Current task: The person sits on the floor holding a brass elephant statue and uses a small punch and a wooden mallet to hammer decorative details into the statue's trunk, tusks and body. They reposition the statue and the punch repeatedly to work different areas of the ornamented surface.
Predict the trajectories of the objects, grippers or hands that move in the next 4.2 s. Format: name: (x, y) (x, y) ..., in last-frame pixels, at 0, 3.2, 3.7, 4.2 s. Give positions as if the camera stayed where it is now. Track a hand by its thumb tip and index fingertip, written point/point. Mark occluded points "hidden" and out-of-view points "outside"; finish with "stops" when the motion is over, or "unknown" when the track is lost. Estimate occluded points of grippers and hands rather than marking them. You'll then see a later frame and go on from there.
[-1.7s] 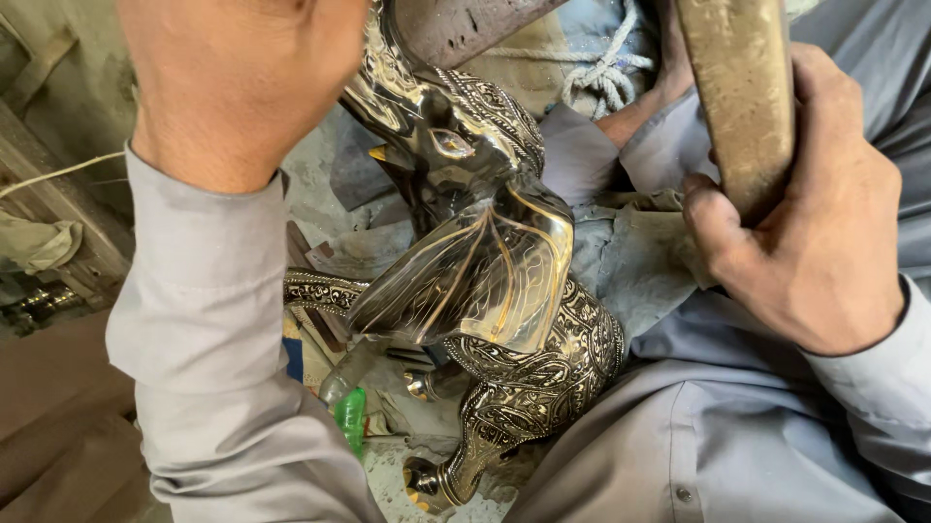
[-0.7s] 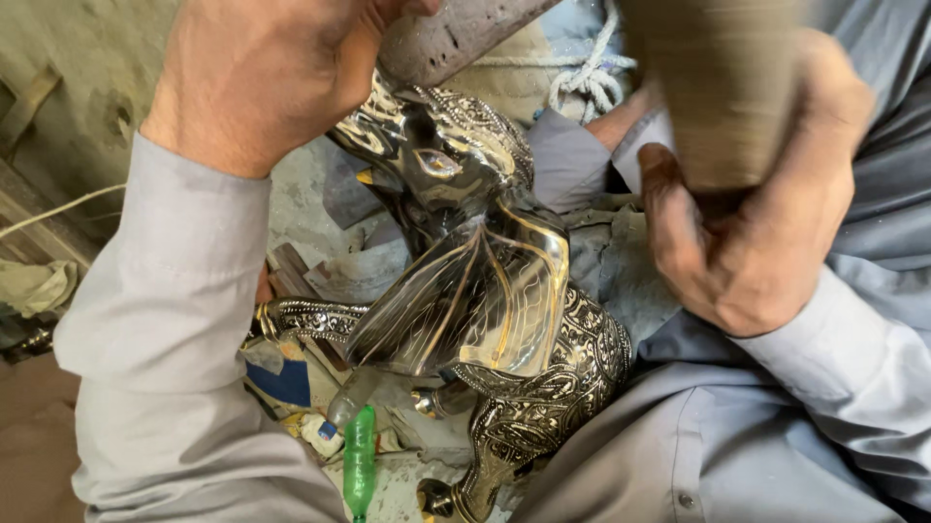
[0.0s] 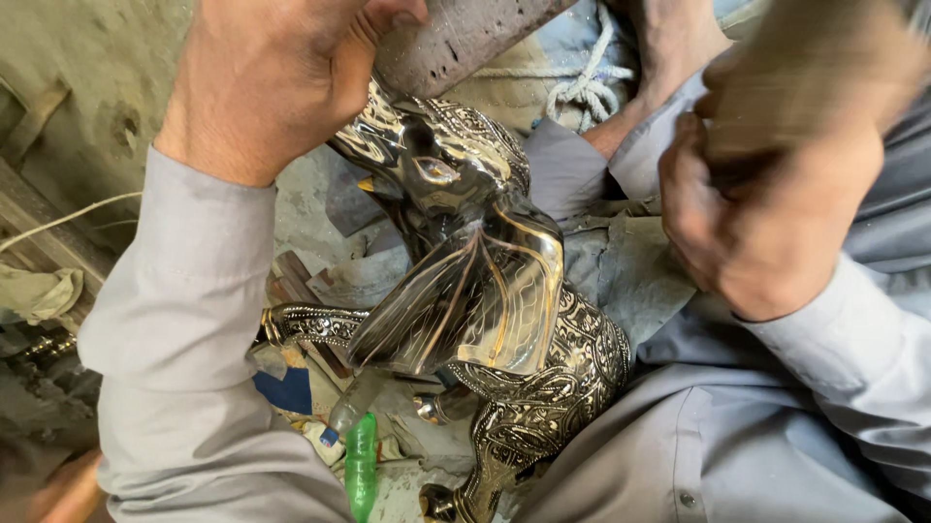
left hand: (344, 25)/(394, 19) (361, 25)/outside (364, 16)/outside (372, 5)/outside

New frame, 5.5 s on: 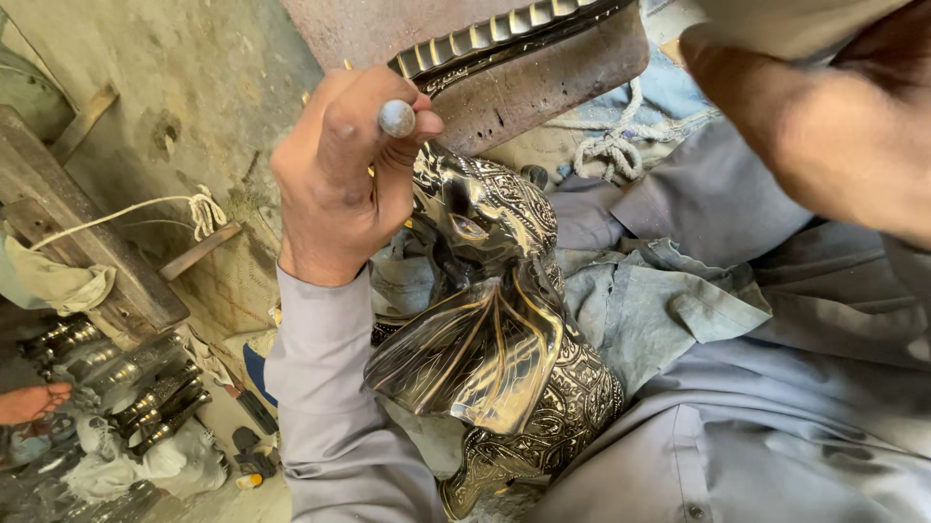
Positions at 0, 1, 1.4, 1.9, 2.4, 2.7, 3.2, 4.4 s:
flat wooden mallet: (793, 17) (570, 51) outside (545, 0) outside outside outside outside
small metal punch: (396, 122) (405, 113) (409, 109) (391, 94) (411, 94) (464, 81) (460, 85) (442, 84)
left hand: (416, 109)/(399, 87) (420, 134)/(416, 108) (422, 112)/(401, 87) (417, 114)/(399, 88) (450, 90)/(409, 73) (480, 92)/(452, 59) (463, 101)/(445, 57) (464, 97)/(431, 63)
right hand: (750, 69)/(745, 26) (742, 41)/outside (750, 32)/outside (733, 21)/outside (742, 48)/outside outside outside outside

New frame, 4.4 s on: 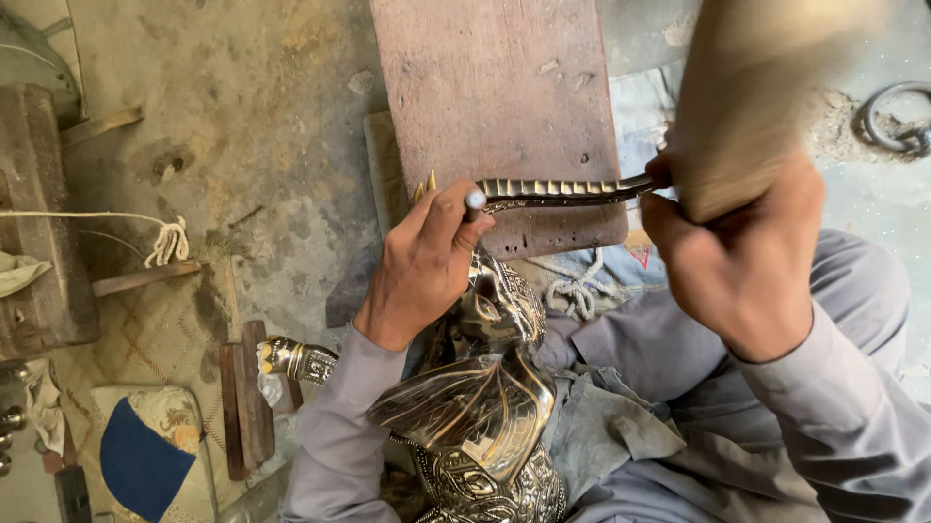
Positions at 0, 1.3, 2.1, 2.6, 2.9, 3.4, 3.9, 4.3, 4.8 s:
flat wooden mallet: (756, 105) (580, 149) (618, 158) (592, 143) (583, 149) (680, 127) (613, 162) (719, 135) (608, 161)
small metal punch: (473, 206) (472, 205) (470, 205) (475, 196) (482, 193) (487, 191) (488, 205) (489, 207) (484, 215)
left hand: (485, 221)/(471, 190) (483, 224)/(470, 204) (486, 226)/(467, 192) (492, 222)/(474, 185) (497, 220)/(478, 170) (499, 220)/(480, 170) (503, 217)/(481, 180) (507, 224)/(488, 189) (500, 223)/(476, 193)
right hand: (678, 189)/(667, 154) (667, 213)/(665, 163) (710, 215)/(710, 127) (720, 170)/(671, 111) (724, 170)/(681, 97) (758, 197)/(702, 127) (758, 179)/(716, 136) (757, 190)/(722, 141) (745, 187)/(693, 116)

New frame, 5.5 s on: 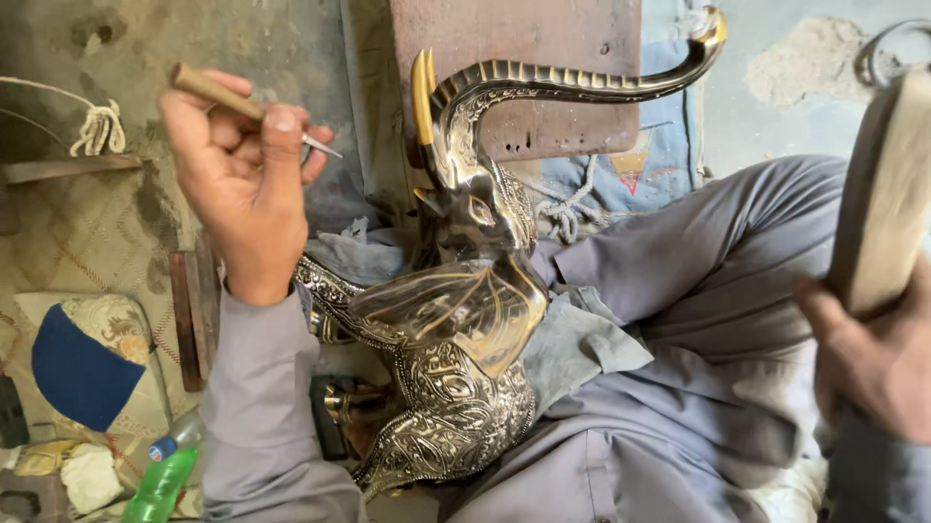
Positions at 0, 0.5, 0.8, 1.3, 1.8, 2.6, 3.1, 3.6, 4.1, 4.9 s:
engraved brass elephant statue: (458, 302) (458, 302) (462, 295) (482, 301) stops
flat wooden mallet: (884, 203) (805, 287) (808, 289) (780, 211) (724, 97) (704, 77) (662, 65) (563, 71) (563, 61) (799, 251)
small metal punch: (253, 110) (396, 19) (413, 31) (442, 52) (495, 76) (467, 86) (457, 96) (457, 118) (457, 116) (437, 57)
left hand: (283, 100)/(248, 88) (404, 49)/(391, 7) (469, 32)/outside (485, 93)/(432, 66) (483, 113)/(495, 49) (473, 119)/(464, 71) (476, 126)/(447, 87) (477, 134)/(446, 93) (479, 137)/(444, 111) (475, 87)/(446, 64)
right hand: (800, 309)/(833, 282) (752, 313)/(790, 301) (752, 318)/(788, 309) (717, 265)/(760, 239) (669, 148)/(735, 81) (679, 122)/(724, 34) (691, 112)/(674, 47) (673, 128)/(655, 42) (691, 113)/(660, 26) (742, 304)/(795, 286)

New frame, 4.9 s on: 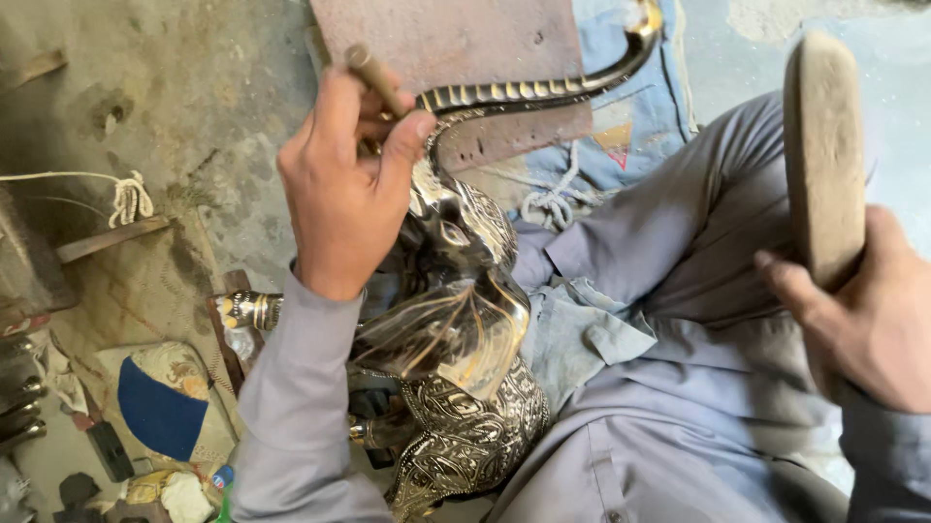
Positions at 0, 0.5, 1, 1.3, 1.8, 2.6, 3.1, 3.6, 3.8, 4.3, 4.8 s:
engraved brass elephant statue: (458, 317) (483, 335) stops
flat wooden mallet: (826, 196) (838, 217) (808, 200) (813, 206) (799, 219) (713, 203) (760, 226) (698, 191) (690, 203) (730, 221) (724, 213)
small metal punch: (381, 84) (496, 73) (590, 64) hidden hidden hidden hidden hidden hidden hidden hidden
left hand: (425, 104)/(392, 88) (566, 50)/(548, 28) (577, 77)/(573, 71) (551, 88)/(572, 84) (531, 91)/(544, 75) (544, 88)/(549, 82) (556, 80)/(556, 80) (553, 77)/(552, 79) (549, 76)/(543, 75) (538, 81)/(538, 81) (523, 79)/(534, 80)
right hand: (768, 264)/(829, 236) (781, 316)/(857, 237) (751, 276)/(855, 186) (722, 266)/(864, 205) (723, 255)/(877, 198) (678, 280)/(817, 203) (674, 271)/(828, 184) (672, 280)/(794, 183) (657, 291)/(759, 197) (655, 298)/(753, 200) (677, 277)/(804, 207)

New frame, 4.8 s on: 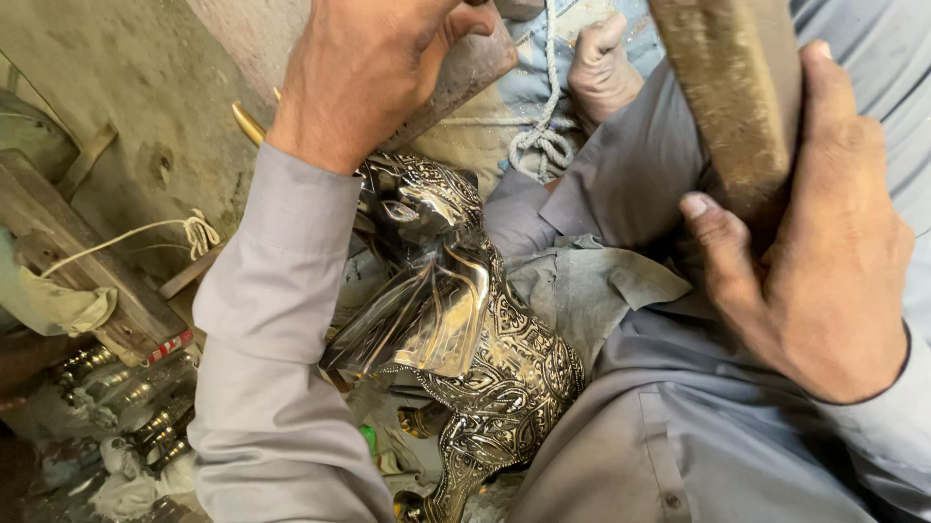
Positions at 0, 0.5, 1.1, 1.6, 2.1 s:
flat wooden mallet: (735, 105) (711, 112) (663, 92) (617, 93) (692, 109)
left hand: (455, 15)/(466, 11) (460, 17)/(469, 9) (462, 10)/(471, 1) (453, 25)/outside (439, 31)/outside
right hand: (696, 196)/(839, 70) (669, 225)/(794, 96) (693, 220)/(800, 72) (657, 216)/(802, 104) (660, 231)/(780, 111)

